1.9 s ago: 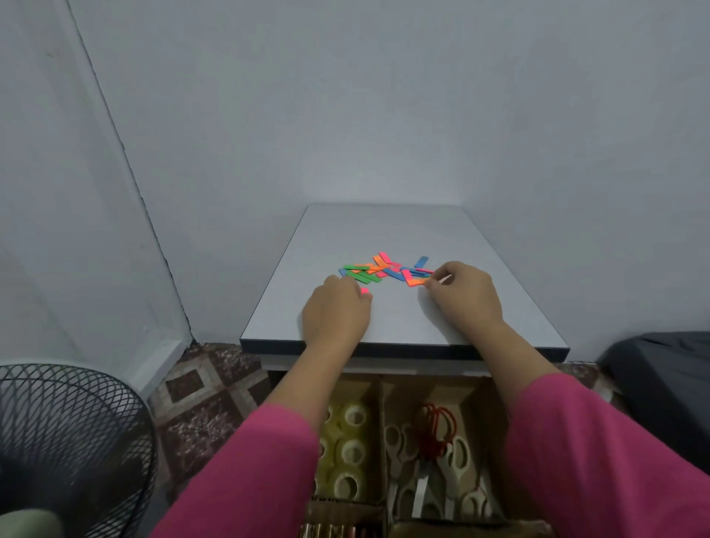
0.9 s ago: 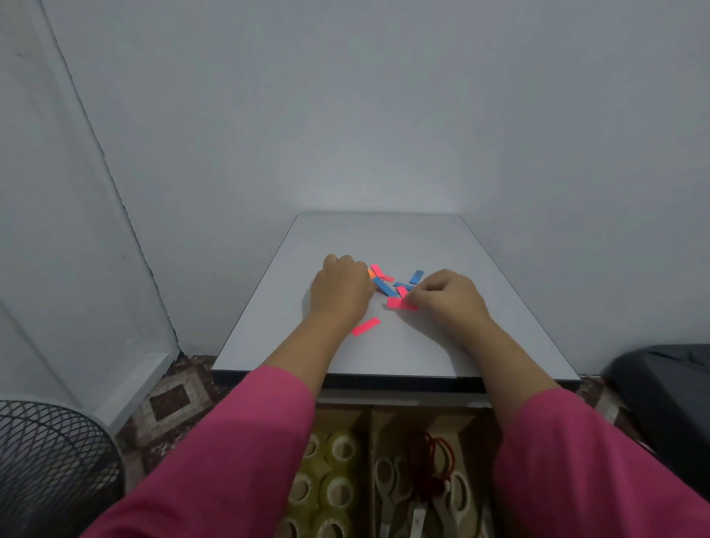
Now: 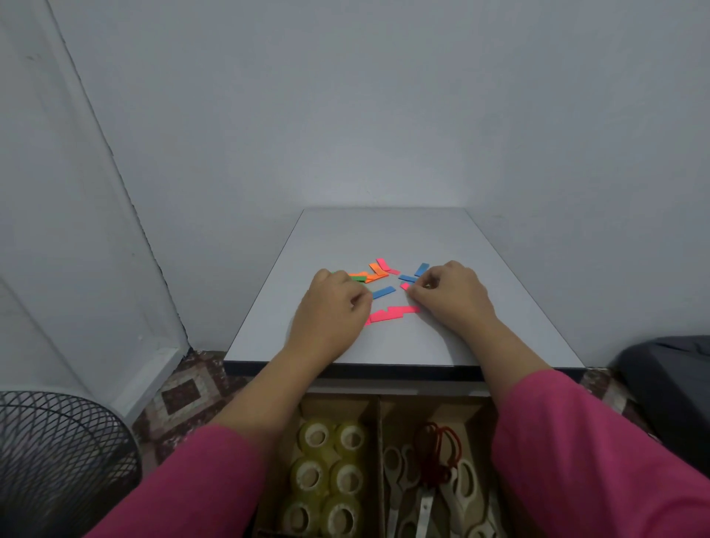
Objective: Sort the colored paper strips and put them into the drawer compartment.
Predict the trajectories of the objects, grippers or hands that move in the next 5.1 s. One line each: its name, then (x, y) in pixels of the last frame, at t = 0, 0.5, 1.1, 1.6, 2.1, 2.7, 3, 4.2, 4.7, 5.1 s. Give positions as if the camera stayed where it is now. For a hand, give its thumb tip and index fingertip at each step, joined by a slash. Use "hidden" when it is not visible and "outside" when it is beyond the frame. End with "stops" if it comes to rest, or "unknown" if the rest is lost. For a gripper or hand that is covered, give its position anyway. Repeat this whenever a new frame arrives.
orange paper strip: (414, 297) (411, 303) (414, 295) (439, 305) stops
left hand: (363, 284)/(364, 293) (355, 288)/(364, 284) (396, 303)/(398, 292) (365, 285)/(375, 284) (374, 263)/(367, 264) (377, 271)/(372, 272) (375, 266)/(371, 268) (390, 268)/(391, 265) (392, 274)/(392, 273) (390, 273)/(386, 272)
right hand: (412, 282)/(416, 289) (403, 287)/(409, 292) (421, 277)/(412, 273) (435, 277)/(425, 276) (437, 273)/(427, 276) stops

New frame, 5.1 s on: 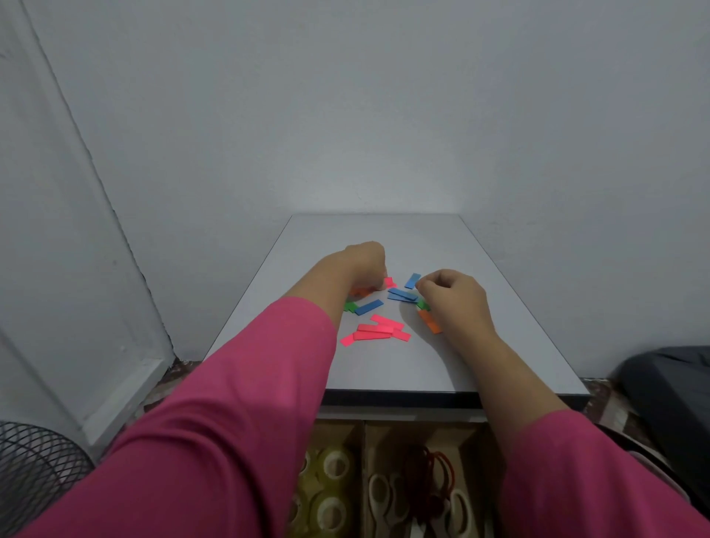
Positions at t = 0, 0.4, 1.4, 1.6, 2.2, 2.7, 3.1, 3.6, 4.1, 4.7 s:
bunch of pink paper strips: (379, 331) (379, 331) (379, 331) (382, 333) (375, 333) (384, 330) (377, 333) (380, 332) (398, 323) (360, 337)
small bunch of pink paper strips: hidden hidden hidden hidden hidden hidden hidden hidden (363, 318) (346, 299)
left hand: (379, 284)/(374, 283) (379, 283)/(382, 286) (368, 315)/(374, 306) (371, 330)/(364, 308) (376, 329)/(363, 320) (367, 332)/(362, 328) (368, 327)/(367, 314) (366, 325)/(360, 324) (354, 316)/(355, 317) (336, 301)/(334, 302)
right hand: (428, 282)/(416, 288) (427, 281)/(416, 288) (415, 287)/(405, 293) (399, 297)/(390, 306) (379, 317)/(382, 316) (392, 308)/(393, 307) (380, 327)/(387, 328) (388, 324)/(400, 319) (386, 321)/(411, 327) (350, 332)/(369, 333)

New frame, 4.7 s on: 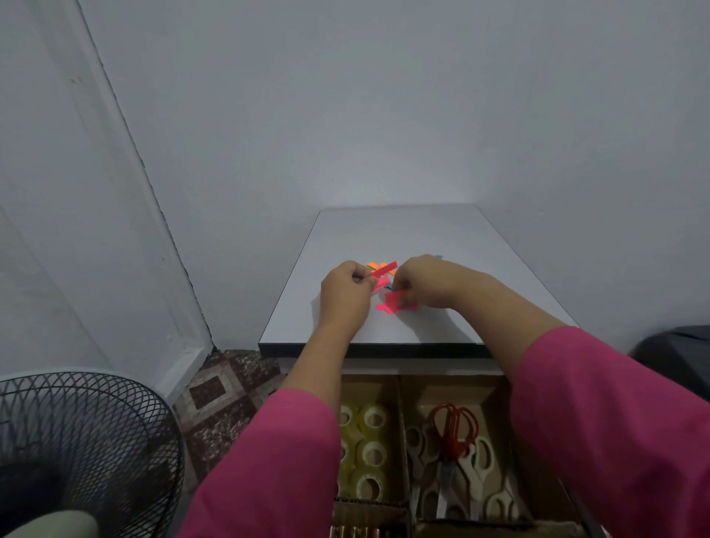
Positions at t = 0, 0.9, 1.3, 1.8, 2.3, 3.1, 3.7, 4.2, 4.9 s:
bunch of pink paper strips: (397, 302) (468, 418) outside outside outside stops
small bunch of pink paper strips: (382, 274) (421, 400) (448, 497) (452, 498) outside outside hidden hidden hidden
left hand: (373, 276)/(372, 277) (409, 403)/(411, 407) (434, 501)/(435, 506) (437, 501)/(438, 504) outside outside outside (428, 534)/(446, 533) (426, 531)/(443, 532)
right hand: (386, 301)/(402, 303) (459, 423)/(475, 434) outside outside outside outside outside outside outside

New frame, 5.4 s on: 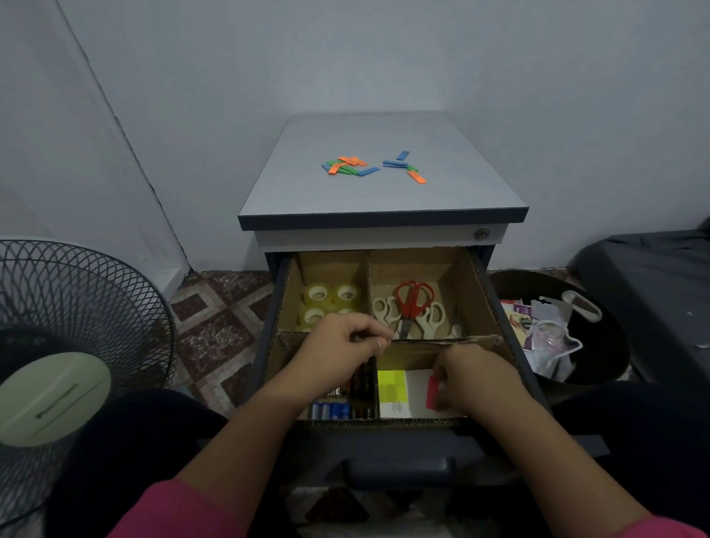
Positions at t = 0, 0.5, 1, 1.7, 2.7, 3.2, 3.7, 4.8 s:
pink paper strip: (432, 392) (416, 386) (410, 386) stops
right hand: (434, 396)/(436, 381) (418, 397)/(417, 373) (414, 397)/(410, 371) (463, 380)/(469, 385) (423, 398)/(421, 374) (419, 396)/(417, 372) (484, 368)/(479, 376) (452, 399)/(430, 374)

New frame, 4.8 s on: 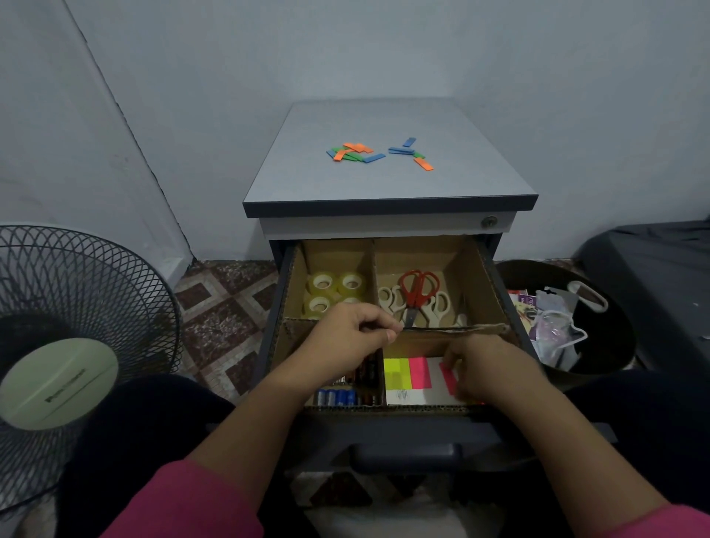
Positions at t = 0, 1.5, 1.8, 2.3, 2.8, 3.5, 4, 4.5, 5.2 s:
bunch of pink paper strips: (468, 377) (468, 377) (468, 377) (468, 377) (475, 379) (437, 377) (426, 374) stops
left hand: (394, 331)/(405, 326) (395, 331)/(406, 327) (395, 332)/(406, 327) (397, 332)/(407, 327) (396, 331)/(406, 326) (394, 331)/(404, 327) (392, 331)/(404, 327) (405, 363)/(410, 368) (410, 359)/(411, 360)
right hand: (457, 387)/(435, 362) (480, 365)/(476, 370) (473, 363)/(470, 366) (473, 360)/(471, 365) (489, 368)/(484, 374) (439, 374)/(433, 374) (434, 357)/(424, 360) (416, 387)/(413, 365) (413, 379)/(409, 361)

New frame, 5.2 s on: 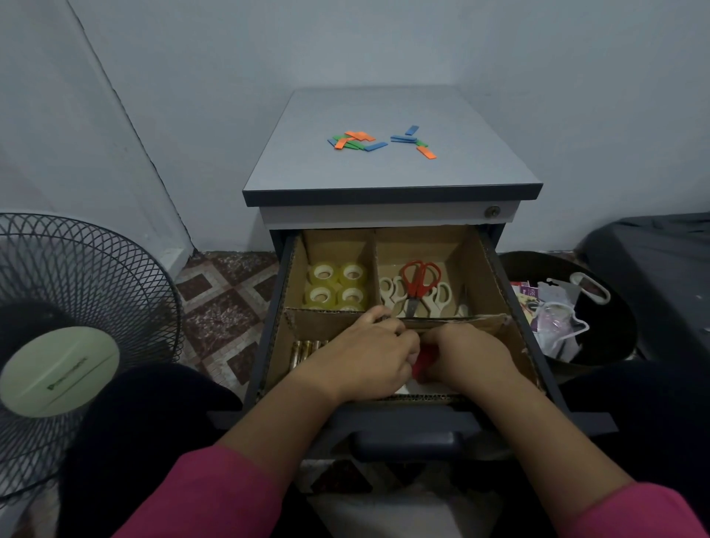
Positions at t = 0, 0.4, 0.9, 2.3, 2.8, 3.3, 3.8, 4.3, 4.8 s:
right hand: (414, 369)/(410, 351) (429, 360)/(420, 352) (474, 348)/(470, 353) (461, 346)/(459, 360) (435, 349)/(429, 358) (421, 380)/(417, 360) (420, 374)/(419, 359) (422, 369)/(414, 356) (478, 352)/(474, 353)

